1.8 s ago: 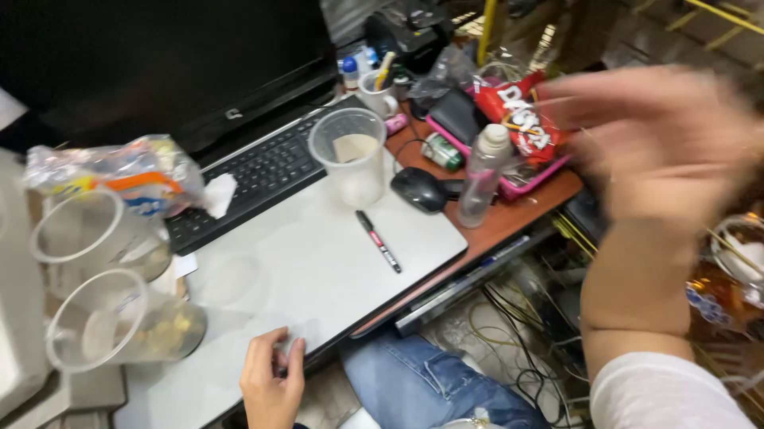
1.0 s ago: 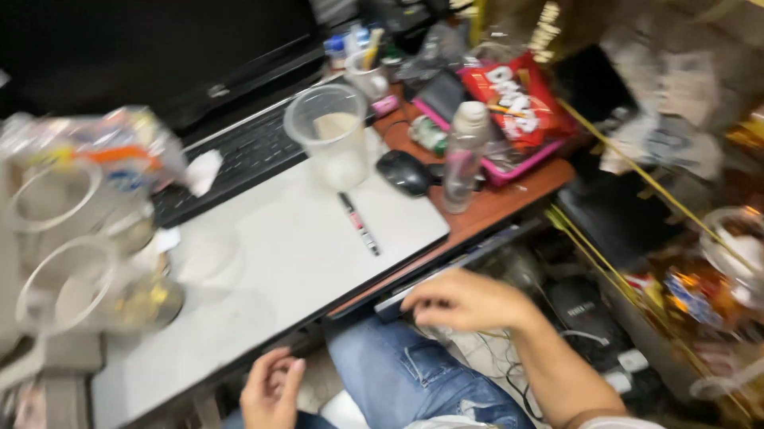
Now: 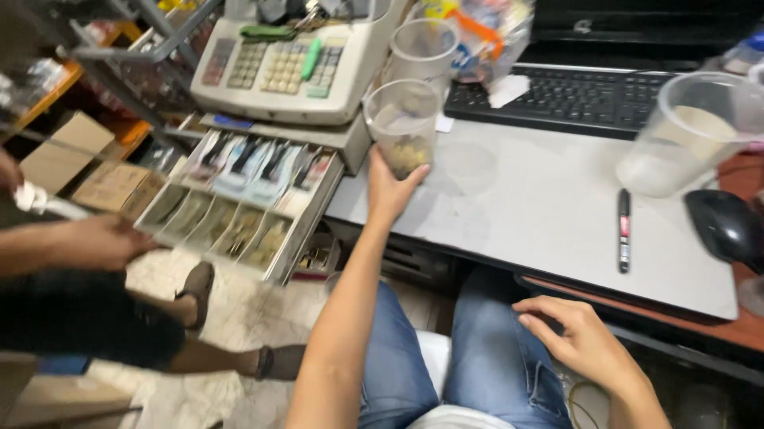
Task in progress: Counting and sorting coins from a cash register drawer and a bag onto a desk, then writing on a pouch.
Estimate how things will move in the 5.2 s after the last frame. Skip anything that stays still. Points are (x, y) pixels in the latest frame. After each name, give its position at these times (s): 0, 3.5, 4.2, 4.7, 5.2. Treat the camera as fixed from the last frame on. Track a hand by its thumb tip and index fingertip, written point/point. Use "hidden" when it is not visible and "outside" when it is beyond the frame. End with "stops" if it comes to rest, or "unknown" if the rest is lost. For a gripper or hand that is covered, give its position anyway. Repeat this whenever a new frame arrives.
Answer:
clear plastic cup with sticker: (403, 127) hidden (421, 129) stops
small clear plastic coin bag: hidden (255, 242) (432, 231) (452, 246) (456, 224)
cash register drawer: (239, 203) (238, 171) (247, 181) stops
left hand: (425, 170)/(387, 144) (250, 245)/(251, 253) (381, 250)/(371, 239) (399, 232)/(380, 226) (420, 217)/(430, 214)
right hand: (521, 320)/(513, 312) (334, 209)/(334, 186) (488, 216)/(494, 212) (500, 224)/(517, 205) (494, 226)/(481, 211)

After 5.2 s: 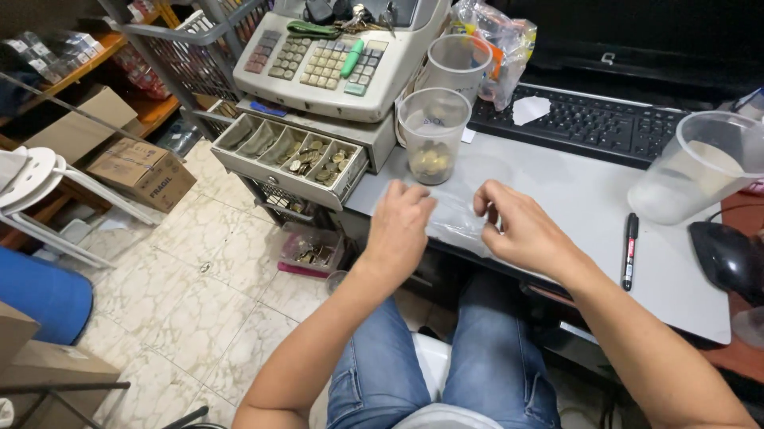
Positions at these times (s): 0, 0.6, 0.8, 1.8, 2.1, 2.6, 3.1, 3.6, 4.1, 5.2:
clear plastic cup with sticker: (433, 135) (432, 136) (472, 146) (541, 105) (508, 99) (552, 139) (560, 132) stops
small clear plastic coin bag: (456, 222) (373, 190) (392, 169) (465, 180) (460, 174) (467, 174) (486, 198) (476, 202) (463, 195) (434, 190)
left hand: (424, 212)/(433, 210) (360, 149)/(371, 163) (370, 130)/(373, 139) (490, 152)/(500, 138) (469, 141)/(477, 119) (477, 112)/(474, 103) (529, 163)/(524, 149) (468, 174)/(503, 202) (471, 209)/(467, 210) (473, 218)/(468, 213)
right hand: (489, 227)/(479, 212) (411, 149)/(461, 105) (454, 157)/(497, 110) (541, 124)/(490, 82) (522, 113)/(475, 70) (538, 157)/(575, 132) (476, 186)/(495, 155) (480, 244)/(467, 232) (495, 225)/(496, 218) unknown

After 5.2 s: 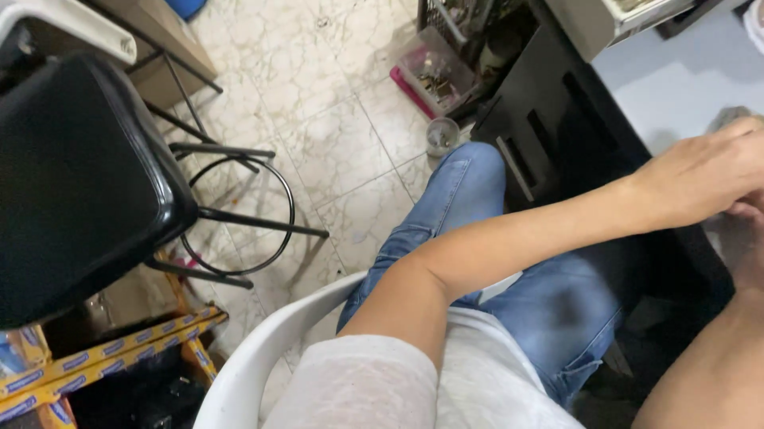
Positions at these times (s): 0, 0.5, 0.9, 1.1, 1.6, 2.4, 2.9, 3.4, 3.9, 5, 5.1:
small clear plastic coin bag: (733, 122) outside outside outside outside outside outside outside outside outside outside
left hand: (741, 196)/(747, 187) (737, 184)/(729, 172) unknown

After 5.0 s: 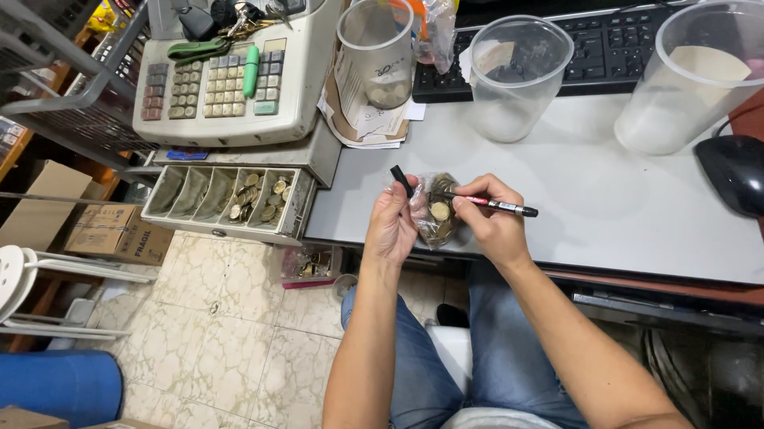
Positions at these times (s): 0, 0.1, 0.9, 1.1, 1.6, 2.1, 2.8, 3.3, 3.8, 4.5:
black marker with red and white label: (489, 204) (492, 204) (495, 201) (494, 201) (499, 196) (503, 198) (485, 212) (480, 217) (483, 220) (505, 162)
black marker cap: (401, 179) (401, 179) (400, 180) (399, 179) (399, 179) (400, 179) (399, 181) (400, 181) (401, 181) (458, 193)
left hand: (400, 183)/(418, 182) (400, 183)/(419, 182) (399, 184)/(416, 184) (398, 184)/(415, 182) (396, 182)/(413, 181) (396, 182)/(414, 180) (397, 182)/(414, 180) (398, 184)/(415, 183) (399, 185)/(415, 184) (455, 208)/(453, 208)
right hand: (458, 199)/(459, 193) (461, 200)/(461, 195) (461, 195)/(462, 190) (462, 194)/(464, 190) (468, 189)/(468, 186) (471, 191)/(472, 190) (446, 206)/(449, 198) (443, 212)/(444, 206) (445, 216)/(448, 210) (466, 177)/(467, 171)

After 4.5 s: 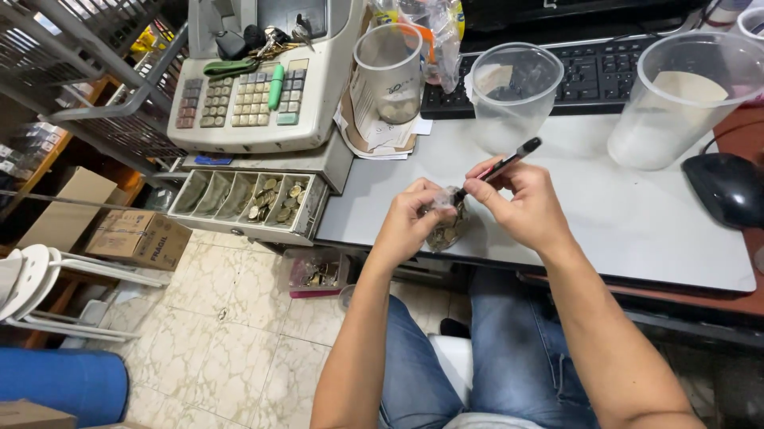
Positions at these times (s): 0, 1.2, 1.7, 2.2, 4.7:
clear plastic cup with handwritten number: (392, 73) hidden hidden hidden (432, 172)
small clear plastic coin bag: (445, 224) (313, 304) (357, 304) stops
black marker with red and white label: (499, 167) hidden hidden hidden (469, 178)
black marker cap: (458, 197) hidden hidden hidden (544, 208)
left hand: (456, 212)/(454, 212) (313, 304)/(305, 292) (351, 298)/(352, 295) (346, 292)/(346, 289) (448, 195)/(444, 192)

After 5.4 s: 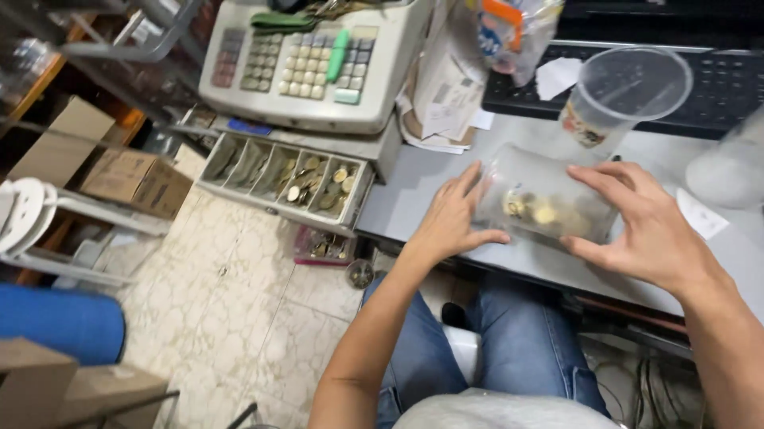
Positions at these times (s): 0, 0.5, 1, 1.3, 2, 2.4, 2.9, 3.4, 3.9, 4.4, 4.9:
clear plastic cup with handwritten number: (547, 198) (573, 196) (661, 200) (569, 176) (475, 65) (464, 73) stops
pile of gold and silver coins: (543, 214) (541, 210) (500, 195) stops
left hand: (507, 244)/(493, 177) (518, 232)/(501, 168) (503, 201)/(488, 159) (439, 134)/(454, 117) (450, 177)/(450, 162) (341, 217)/(348, 181) (378, 229)/(355, 182) (376, 227)/(346, 197) (364, 206)/(346, 209) (353, 175)/(341, 187) (385, 130)/(382, 144)
right hand: (566, 246)/(569, 173) (592, 242)/(594, 162) (674, 250)/(710, 166) (605, 228)/(608, 173) (458, 104)/(500, 70) (459, 114)/(494, 72) (484, 181)/(499, 135) (542, 244)/(553, 214) (555, 255)/(555, 241) (563, 255)/(556, 249) (562, 252)/(556, 248)

